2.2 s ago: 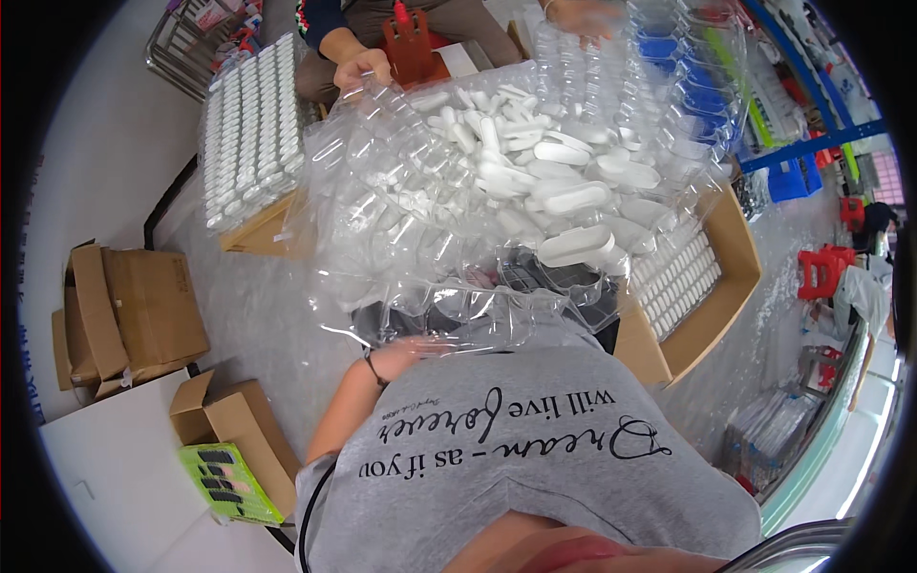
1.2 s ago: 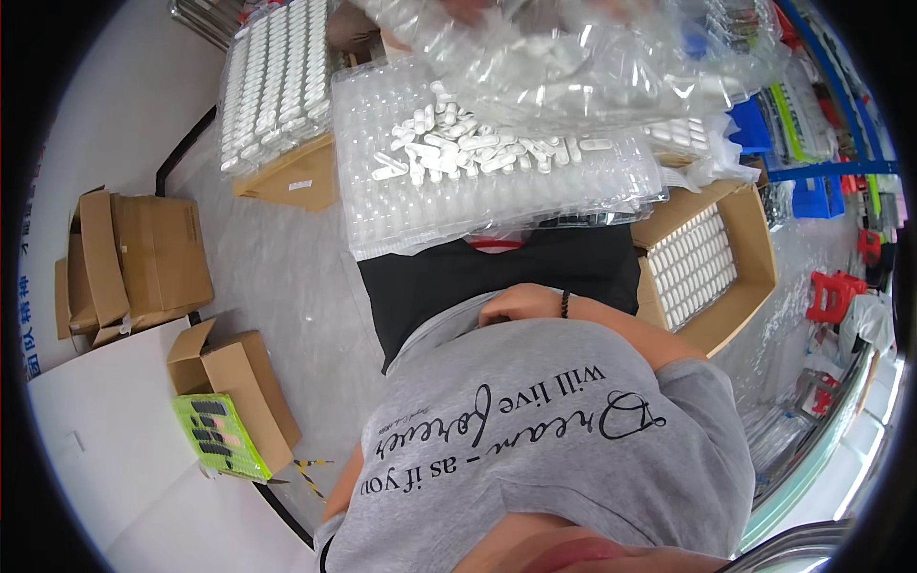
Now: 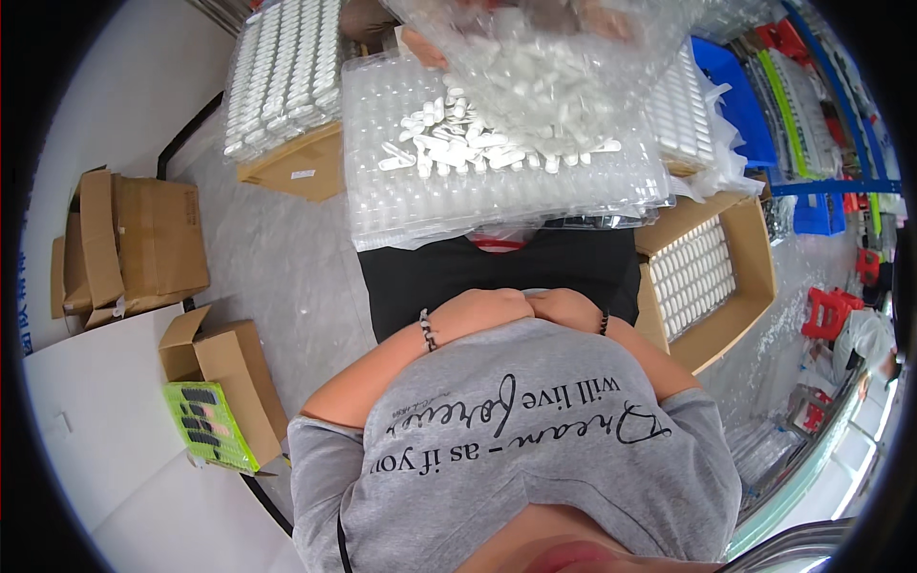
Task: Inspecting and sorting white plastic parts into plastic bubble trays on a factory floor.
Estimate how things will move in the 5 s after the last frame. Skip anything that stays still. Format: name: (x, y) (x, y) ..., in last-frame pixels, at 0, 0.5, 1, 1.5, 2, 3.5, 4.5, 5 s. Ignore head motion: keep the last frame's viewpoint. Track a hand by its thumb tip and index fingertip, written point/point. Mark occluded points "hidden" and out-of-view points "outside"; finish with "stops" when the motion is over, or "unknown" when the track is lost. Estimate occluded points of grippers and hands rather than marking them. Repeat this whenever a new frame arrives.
left hand: (512, 330)/(527, 322) (468, 346)/(477, 336) (469, 337)/(478, 317) (487, 330)/(494, 324) (450, 352)/(460, 342) (413, 401)/(428, 385) (303, 510)/(346, 500) (317, 443)/(298, 432)
right hand: (527, 328)/(518, 317) (509, 335)/(495, 329) (515, 323)/(500, 316) (544, 332)/(528, 324) (555, 342)/(557, 335) (613, 384)/(593, 373) (568, 274)/(562, 268) (574, 278)/(567, 272)

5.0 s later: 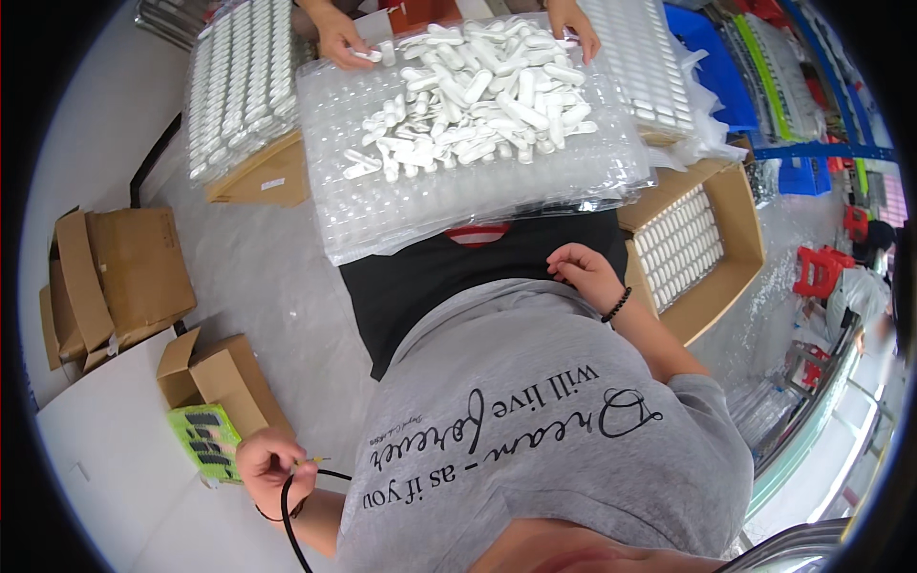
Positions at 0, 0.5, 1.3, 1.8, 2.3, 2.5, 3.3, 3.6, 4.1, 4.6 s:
left hand: (321, 471)/(302, 462) (372, 475)/(386, 461) (417, 438)/(423, 422) (407, 364)/(413, 345) (519, 311)/(528, 302) (411, 247)/(421, 228) (409, 350)/(411, 345) (407, 253)/(413, 226) (369, 172)/(355, 154) (387, 171)/(375, 162)
right hand: (559, 268)/(551, 263) (568, 280)/(562, 277) (453, 346)/(443, 346) (540, 338)/(519, 331) (608, 379)/(594, 362) (603, 365)/(591, 358) (560, 330)/(558, 326) (539, 201)/(535, 189) (502, 137)/(498, 106) (511, 131)/(513, 104)

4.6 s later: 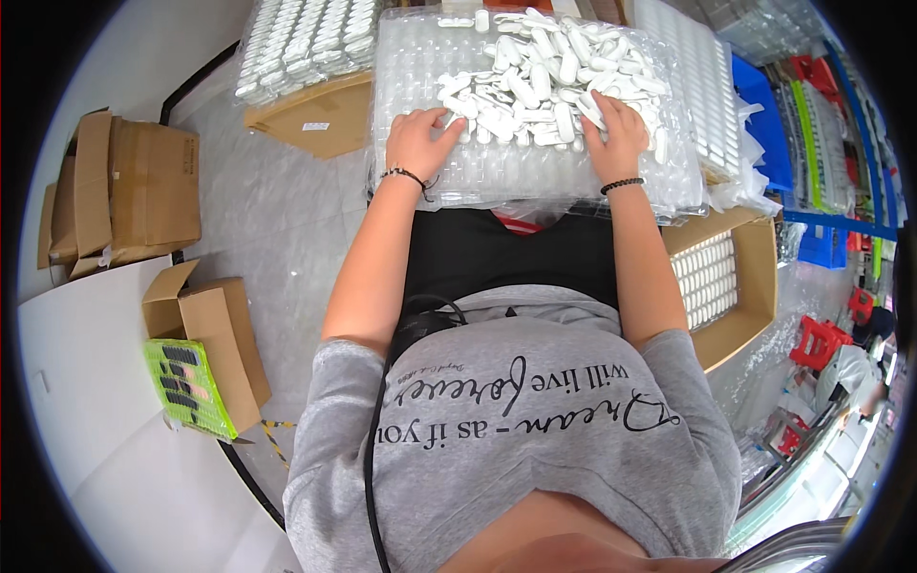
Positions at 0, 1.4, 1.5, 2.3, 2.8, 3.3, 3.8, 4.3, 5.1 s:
white oval plastic shell: (450, 122) (508, 145) (495, 153) stops
white oval plastic cover: (590, 110) (560, 130) (539, 154) (516, 161) (511, 157) (506, 165) stops
left hand: (456, 129)/(444, 119) (494, 161)/(494, 148) (486, 158)/(489, 143) (501, 166)/(501, 155) (493, 161)/(490, 147) stops
right hand: (588, 124)/(598, 99) (553, 147)/(556, 138) (527, 160)/(526, 151) (517, 165)/(516, 150) (524, 157)/(529, 150) (514, 172)/(513, 153) (517, 165)/(519, 155) (515, 166)/(508, 152) (516, 165)/(508, 149)

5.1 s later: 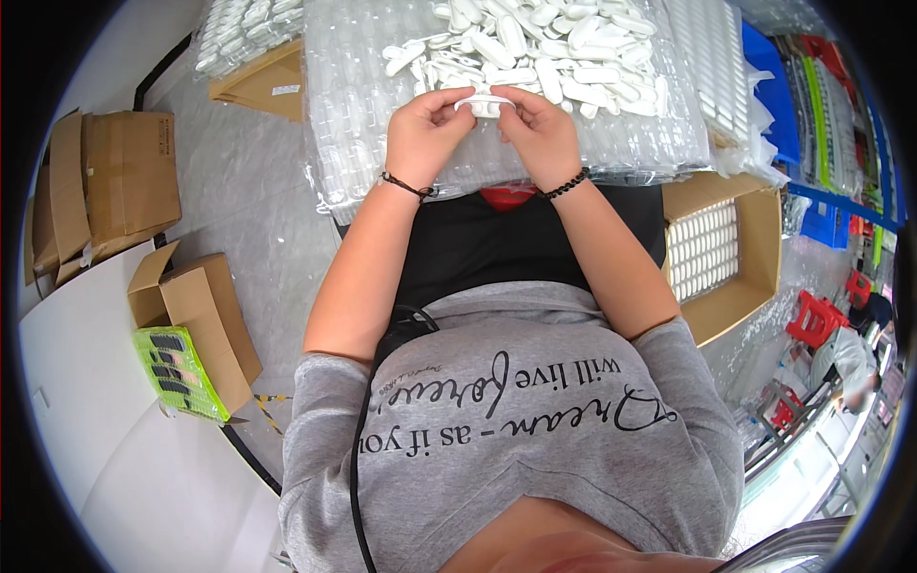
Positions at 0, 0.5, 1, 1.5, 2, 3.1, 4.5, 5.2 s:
white oval plastic shell: (484, 102) (482, 102) (480, 102) (483, 103) (487, 105) outside outside outside
white oval plastic shell: outside outside outside outside outside outside outside (417, 39)
left hand: (466, 112)/(470, 98) (461, 103)/(465, 95) (472, 108)/(471, 98) (471, 108)/(471, 98) (476, 114)/(477, 100) (478, 126)/(476, 101) (427, 111)/(410, 98) (427, 104)/(419, 98)
right hand: (501, 113)/(492, 94) (488, 121)/(487, 109) (494, 122)/(488, 112) (505, 112)/(498, 99) (504, 118)/(487, 100) outside (494, 25)/(507, 18) (424, 47)/(424, 34)

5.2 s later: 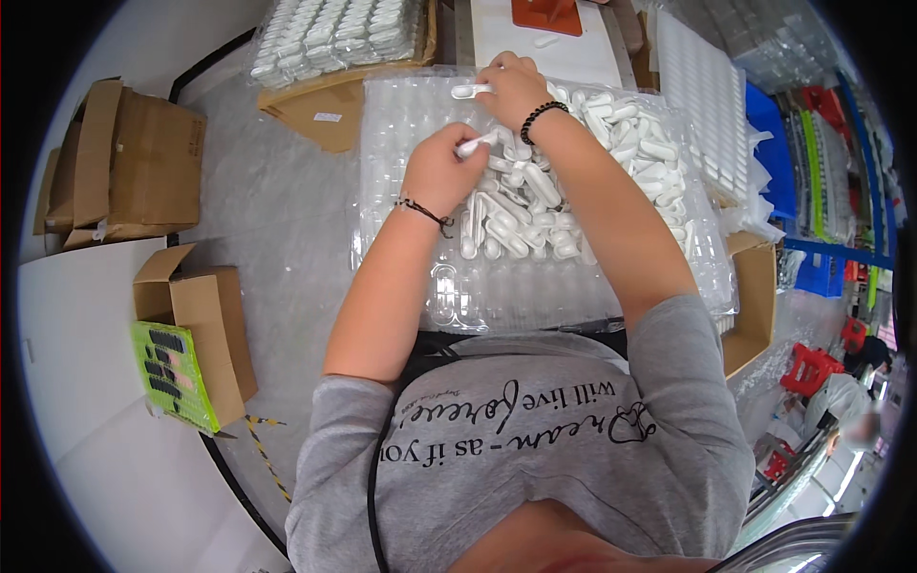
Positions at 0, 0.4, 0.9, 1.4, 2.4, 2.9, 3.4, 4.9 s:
white oval plastic shell: (470, 90) (485, 87) (467, 116) (481, 119) (509, 122) (475, 112) (499, 147) hidden
white oval plastic shell: (476, 143) (465, 127) (481, 132) (488, 139) (496, 155) (488, 145) (493, 179) (472, 114)
white oval plastic cover: hidden hidden hidden hidden (524, 109) (525, 116) (513, 134) hidden
left hand: (486, 152)/(478, 146) (474, 134)/(471, 124) (473, 117)/(466, 98) (486, 127)/(488, 120) (498, 138)/(497, 124) (475, 116)/(491, 112) (496, 125)/(507, 135) (472, 122)/(464, 106)
right hand: (481, 100)/(481, 87) (486, 94)/(488, 87) (483, 116)/(477, 112) (532, 133)/(516, 126) (534, 116)/(524, 98) (534, 120)/(525, 107) (514, 144)/(507, 129) (516, 51)/(522, 53)

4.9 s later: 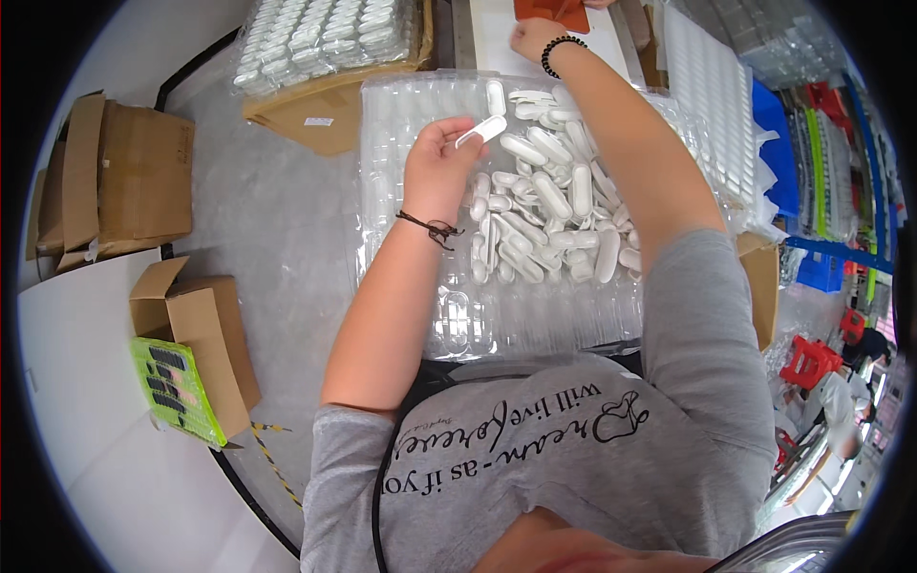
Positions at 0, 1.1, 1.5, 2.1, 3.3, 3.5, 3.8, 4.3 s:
white oval plastic shell: (481, 132) (569, 211) (581, 200) (567, 194) (539, 62) stops
white oval plastic cover: (496, 97) (557, 179) (560, 172) (541, 166) hidden hidden hidden hidden
left hand: (481, 140)/(471, 120) (531, 185)/(544, 176) (540, 189)/(543, 158) (522, 175)/(533, 148) (507, 159)/(496, 132) (525, 170)/(523, 152) (505, 174)/(494, 144) (519, 188)/(527, 159)
right hand: (522, 51)/(529, 53) (548, 199)/(533, 165) (579, 174)/(572, 161) (565, 170)/(568, 164) (554, 66)/(540, 51) (561, 53)/(550, 43) (518, 69)/(504, 62) (534, 129)/(536, 114)

